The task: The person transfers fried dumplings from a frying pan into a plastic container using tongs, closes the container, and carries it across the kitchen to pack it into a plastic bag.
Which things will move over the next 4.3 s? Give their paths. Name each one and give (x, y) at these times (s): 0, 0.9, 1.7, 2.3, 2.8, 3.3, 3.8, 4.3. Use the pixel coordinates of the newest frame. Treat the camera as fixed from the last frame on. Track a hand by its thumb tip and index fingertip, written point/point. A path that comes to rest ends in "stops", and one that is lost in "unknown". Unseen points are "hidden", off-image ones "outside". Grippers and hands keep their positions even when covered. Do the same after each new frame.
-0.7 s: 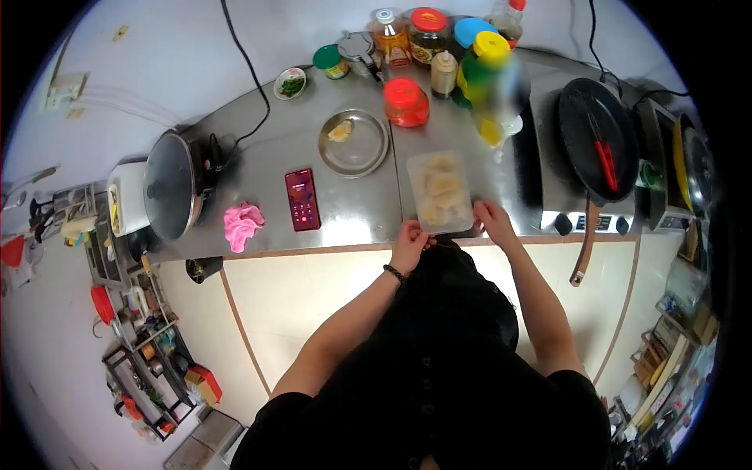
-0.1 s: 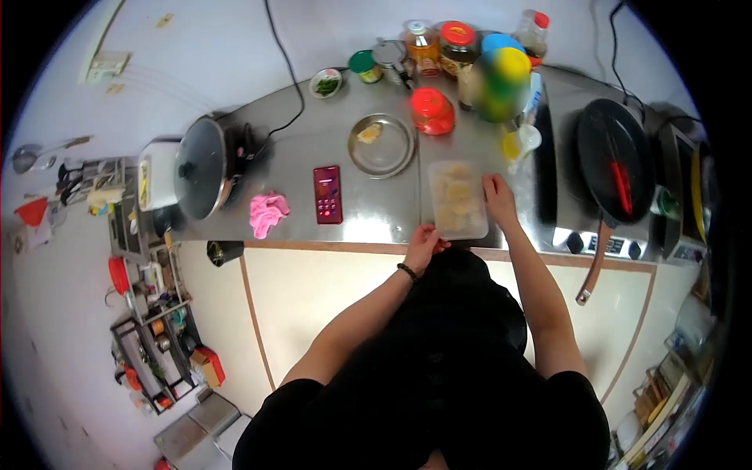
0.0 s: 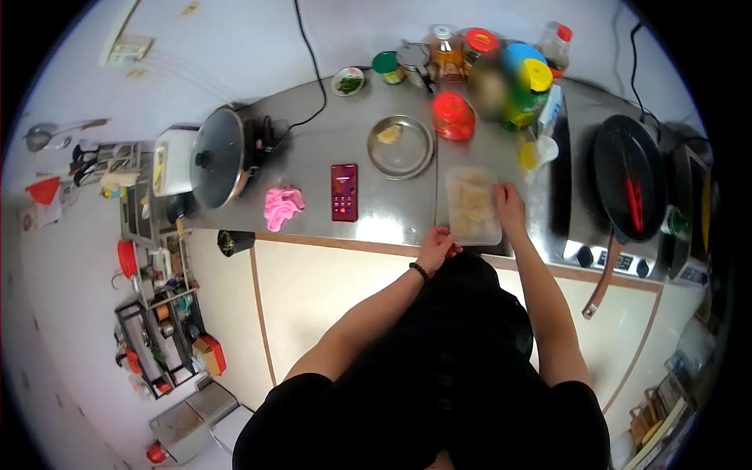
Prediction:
clear plastic container of dumplings: (472, 206) (483, 225) (485, 225) (502, 269) (585, 440) outside outside hidden
red smartphone: (344, 192) (346, 193) (347, 207) hidden hidden (638, 355) (648, 461) hidden
left hand: (451, 232)/(448, 230) (357, 219)/(326, 197) (378, 199)/(361, 169) (449, 187)/(447, 150) (594, 275)/(612, 235) (632, 363)/(640, 336) (648, 455)/(647, 452) unknown
right hand: (498, 186)/(499, 186) (499, 251)/(494, 250) (507, 241)/(504, 242) (521, 280)/(517, 269) (581, 447)/(584, 437) outside outside unknown

